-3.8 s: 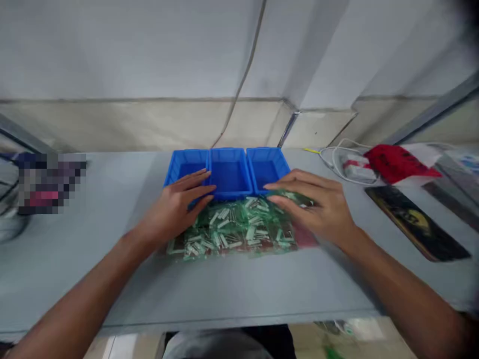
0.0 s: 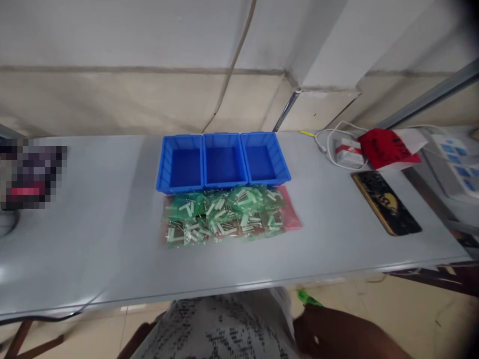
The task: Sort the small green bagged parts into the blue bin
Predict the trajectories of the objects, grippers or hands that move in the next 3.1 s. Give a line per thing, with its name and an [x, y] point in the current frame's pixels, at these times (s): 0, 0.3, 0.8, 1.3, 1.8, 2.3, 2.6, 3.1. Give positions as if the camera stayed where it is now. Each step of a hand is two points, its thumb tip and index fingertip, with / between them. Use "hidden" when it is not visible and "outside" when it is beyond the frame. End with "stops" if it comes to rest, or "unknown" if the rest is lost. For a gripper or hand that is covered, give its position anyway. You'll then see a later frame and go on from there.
small green bag of parts: hidden hidden hidden [245, 189] [226, 179] [244, 183] [236, 187] [261, 147]

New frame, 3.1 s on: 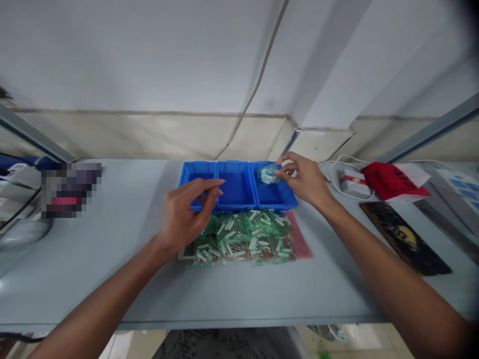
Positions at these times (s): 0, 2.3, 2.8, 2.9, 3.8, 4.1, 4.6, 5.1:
small green bag of parts: [268, 175] [263, 184] [263, 184] [263, 184] [263, 184] hidden hidden hidden
small green bag of parts: hidden hidden [250, 207] [249, 220] [260, 231] [285, 191] [266, 190] [267, 198]
left hand: [216, 191]/[223, 182] [193, 339]/[205, 318] [237, 203]/[237, 175] [239, 211]/[239, 181] [239, 211]/[241, 190] [223, 203]/[225, 185] [208, 187]/[216, 185] [224, 209]/[229, 201]
right hand: [273, 171]/[275, 166] [262, 222]/[248, 216] [273, 208]/[268, 187] [267, 213]/[255, 201] [268, 222]/[264, 219] [287, 183]/[286, 168] [264, 187]/[264, 180] [258, 210]/[251, 201]

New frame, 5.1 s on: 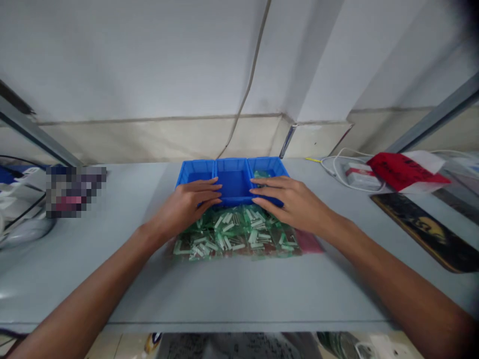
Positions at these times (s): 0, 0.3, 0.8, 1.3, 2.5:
small green bag of parts: hidden hidden [250, 186] [230, 199] [269, 182]
left hand: [220, 202]/[226, 194] [206, 199]/[216, 187] [210, 207]/[233, 191] [220, 202]/[216, 213] [210, 195]/[217, 195]
right hand: [256, 202]/[249, 195] [239, 242]/[222, 226] [257, 196]/[260, 164] [254, 208]/[233, 198] [280, 177]/[278, 171]

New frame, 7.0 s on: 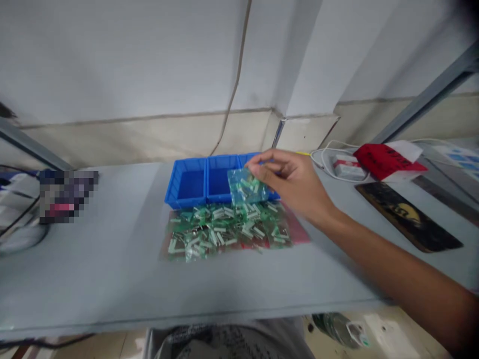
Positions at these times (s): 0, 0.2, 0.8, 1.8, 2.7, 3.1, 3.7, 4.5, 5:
small green bag of parts: [247, 186] [247, 192] [232, 166] [256, 176] [257, 177] [256, 175] [252, 173] [252, 173] hidden
small green bag of parts: hidden hidden hidden hidden hidden hidden hidden [221, 216] [225, 180]
right hand: [252, 165]/[249, 166] [247, 175]/[244, 173] [247, 166]/[235, 160] [254, 174]/[264, 177] [265, 170]/[258, 169] [259, 168]/[260, 170] [239, 193]/[239, 189] [235, 217]/[219, 215] [252, 194]/[244, 172]

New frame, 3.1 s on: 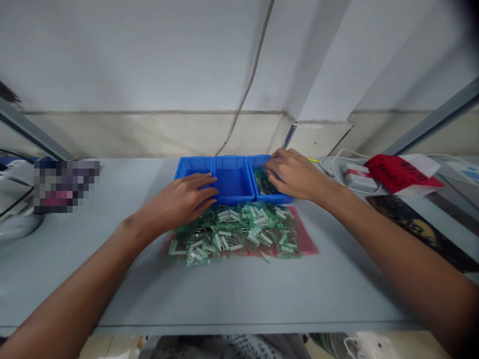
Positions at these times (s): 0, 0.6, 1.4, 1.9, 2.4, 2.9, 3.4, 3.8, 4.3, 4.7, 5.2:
small green bag of parts: hidden hidden [228, 222] [236, 184] [254, 188] [239, 195] [270, 175] [264, 180] stops
left hand: [215, 202]/[218, 194] [216, 201]/[220, 198] [215, 181]/[220, 181] [224, 188]/[225, 190] [221, 202]/[244, 185] [232, 194]/[232, 179] [225, 187]/[229, 171] [221, 185]/[223, 176] [220, 183]/[222, 179] [214, 180]/[218, 179] [217, 201]/[226, 197]
right hand: [267, 173]/[267, 175] [246, 198]/[245, 193] [244, 224]/[227, 221] [264, 201]/[258, 177] [258, 198]/[260, 170] [254, 204]/[256, 173] [285, 168]/[280, 166] [279, 176]/[274, 175] [267, 191]/[269, 190] [272, 186]/[267, 178] [256, 228]/[238, 212]

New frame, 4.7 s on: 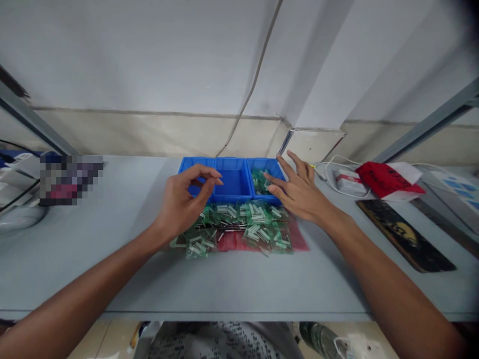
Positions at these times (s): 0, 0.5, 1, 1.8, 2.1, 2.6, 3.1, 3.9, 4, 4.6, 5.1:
small green bag of parts: hidden hidden [255, 195] [243, 200] [240, 191] [265, 181] [260, 179] [260, 179] [260, 179] [260, 179] hidden
small green bag of parts: hidden hidden hidden hidden hidden hidden hidden [240, 189] [244, 186] [253, 193] [236, 182]
left hand: [216, 178]/[219, 178] [217, 199]/[225, 196] [225, 204]/[244, 187] [226, 199]/[246, 193] [231, 192]/[232, 181] [228, 184]/[227, 174] [225, 181]/[224, 178] [215, 184]/[227, 170] [224, 198]/[243, 186] [231, 191]/[235, 196] [228, 187]/[225, 202]
right hand: [269, 187]/[264, 179] [252, 225]/[237, 210] [266, 185]/[262, 178] [257, 197]/[251, 179] [260, 203]/[245, 187] [276, 181]/[272, 173] [265, 190]/[262, 188] [260, 206]/[250, 189] [261, 202]/[256, 186] [262, 202]/[255, 192] [261, 199]/[257, 174]

